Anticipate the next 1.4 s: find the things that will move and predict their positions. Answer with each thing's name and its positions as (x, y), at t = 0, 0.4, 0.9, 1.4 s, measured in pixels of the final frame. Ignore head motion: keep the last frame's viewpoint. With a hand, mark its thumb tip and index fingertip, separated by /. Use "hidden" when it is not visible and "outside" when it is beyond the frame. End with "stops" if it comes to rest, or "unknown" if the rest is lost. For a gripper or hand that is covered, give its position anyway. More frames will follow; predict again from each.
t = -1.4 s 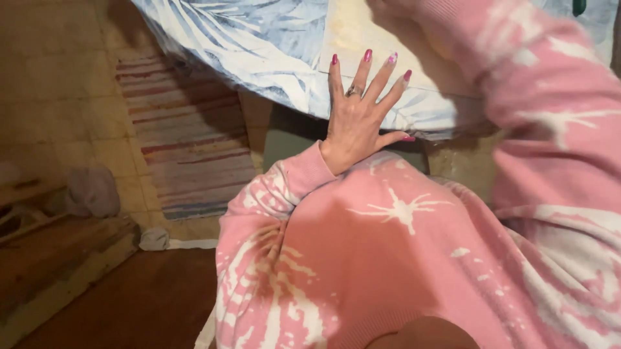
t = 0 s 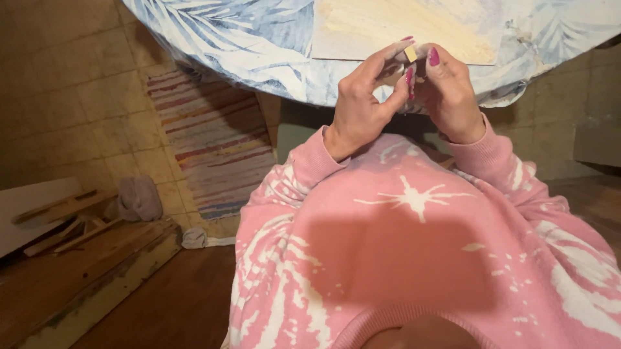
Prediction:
small yellow pastel stick: (410, 54) (407, 60) (418, 72) hidden
left hand: (406, 78)/(406, 38) (402, 76)/(402, 42) (407, 88)/(415, 53) (406, 94)/(413, 55)
right hand: (434, 54)/(407, 57) (433, 59)/(405, 62) (432, 61)/(420, 73) (433, 61)/(434, 66)

